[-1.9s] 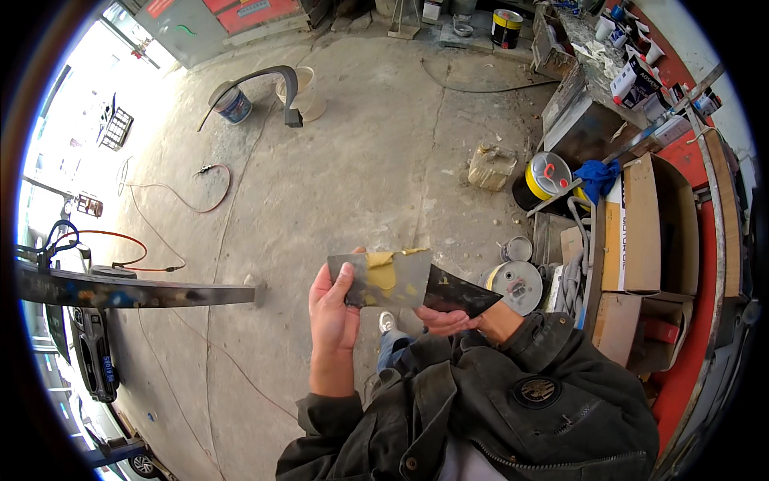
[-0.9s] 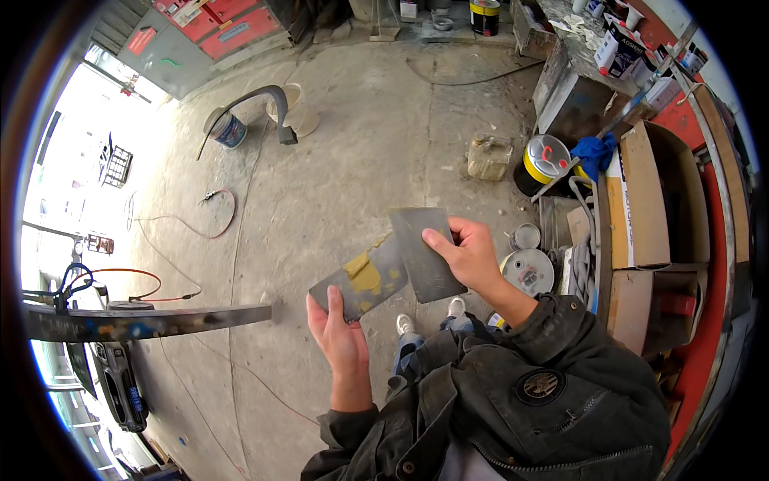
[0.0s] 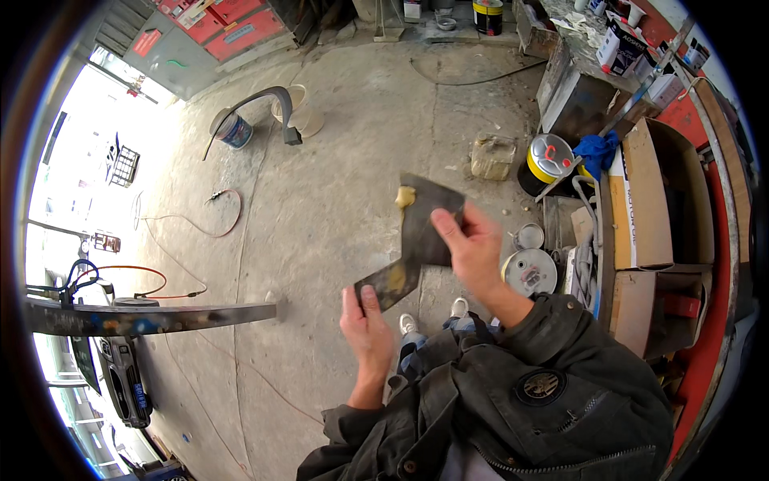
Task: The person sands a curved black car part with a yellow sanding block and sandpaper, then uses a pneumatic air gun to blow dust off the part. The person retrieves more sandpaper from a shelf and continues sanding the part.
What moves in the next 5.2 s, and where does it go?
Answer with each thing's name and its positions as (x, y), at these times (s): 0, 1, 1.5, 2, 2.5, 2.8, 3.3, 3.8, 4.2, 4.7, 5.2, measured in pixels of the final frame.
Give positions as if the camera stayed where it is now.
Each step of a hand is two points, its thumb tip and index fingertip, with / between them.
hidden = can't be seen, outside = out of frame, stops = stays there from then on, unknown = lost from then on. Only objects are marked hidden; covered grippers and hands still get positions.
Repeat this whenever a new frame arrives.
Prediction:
metal putty scraper with yellow smears: (388, 284) (385, 182) (404, 60) outside outside outside outside outside outside outside outside
dark metal putty scraper: (431, 221) (418, 175) (426, 51) outside outside outside outside outside outside outside outside
left hand: (368, 285)/(373, 291) (381, 177)/(383, 183) (387, 49)/(391, 56) outside outside outside outside outside outside outside outside
right hand: (436, 218)/(431, 220) (428, 159)/(425, 171) (437, 56)/(429, 53) outside outside outside outside outside outside outside outside

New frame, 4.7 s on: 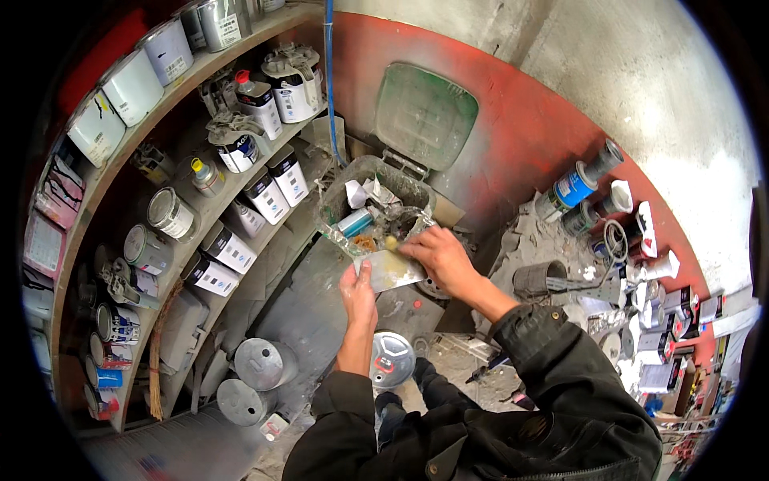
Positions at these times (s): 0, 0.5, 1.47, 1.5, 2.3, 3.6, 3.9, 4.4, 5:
metal putty scraper with yellow smears: (389, 271) (373, 338) (416, 473) (421, 478) outside hidden hidden hidden outside
dark metal putty scraper: (402, 244) (409, 181) (379, 437) (386, 439) outside outside hidden hidden outside
left hand: (366, 261)/(371, 257) (349, 337)/(353, 333) (380, 472)/(388, 461) (382, 480)/(390, 470) outside unknown
right hand: (421, 259)/(405, 250) (414, 185)/(408, 179) (393, 445)/(376, 445) (400, 448)/(383, 449) outside unknown

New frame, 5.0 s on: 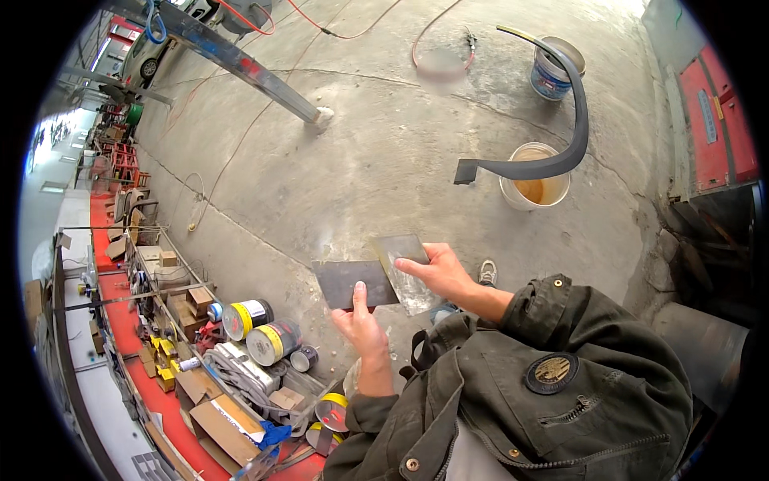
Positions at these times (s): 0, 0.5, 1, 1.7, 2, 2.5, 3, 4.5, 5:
metal putty scraper with yellow smears: (354, 284) (383, 280) (380, 266) (389, 258) (366, 262) (356, 269) (327, 265) (328, 275) (366, 279)
dark metal putty scraper: (406, 273) (410, 267) (414, 255) (414, 195) (396, 240) (405, 274) (420, 286) (417, 285) (431, 282)
left hand: (362, 285)/(346, 276) (398, 288)/(396, 286) (389, 272)/(382, 272) (366, 249)/(375, 254) (343, 254)/(352, 255) (333, 256)/(343, 269) (303, 258)/(315, 263) (302, 266)/(314, 277) (346, 265)/(351, 264)
right hand: (398, 262)/(396, 259) (404, 258)/(405, 254) (407, 242)/(408, 242) (422, 185)/(414, 191) (400, 250)/(405, 251) (411, 282)/(415, 277) (395, 289)/(392, 311) (394, 290)/(399, 309) (389, 280)/(388, 298)

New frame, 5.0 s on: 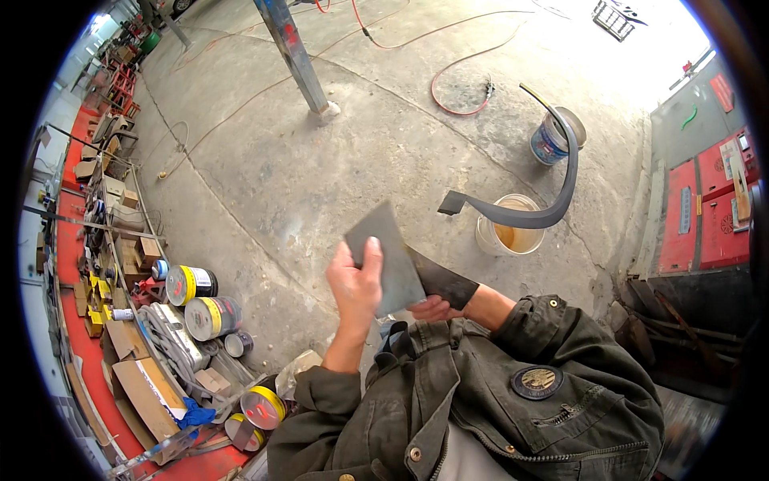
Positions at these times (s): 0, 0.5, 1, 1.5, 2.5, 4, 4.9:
metal putty scraper with yellow smears: (386, 259) (361, 252) (376, 264) (372, 256) (359, 260) (340, 256) (308, 273)
dark metal putty scraper: (442, 279) (443, 283) (443, 292) (439, 273) (437, 291) (429, 301) (381, 317)
left hand: (372, 239)/(374, 240) (342, 236)/(346, 250) (363, 243)/(361, 258) (356, 238)/(356, 256) (344, 242)/(345, 247) (327, 237)/(330, 247) (300, 256)/(301, 261)
right hand: (400, 268)/(397, 285) (416, 286)/(428, 304) (415, 299)/(429, 310) (410, 276)/(420, 295) (409, 298)/(422, 313) (408, 311)/(419, 321) (360, 319)/(376, 330)

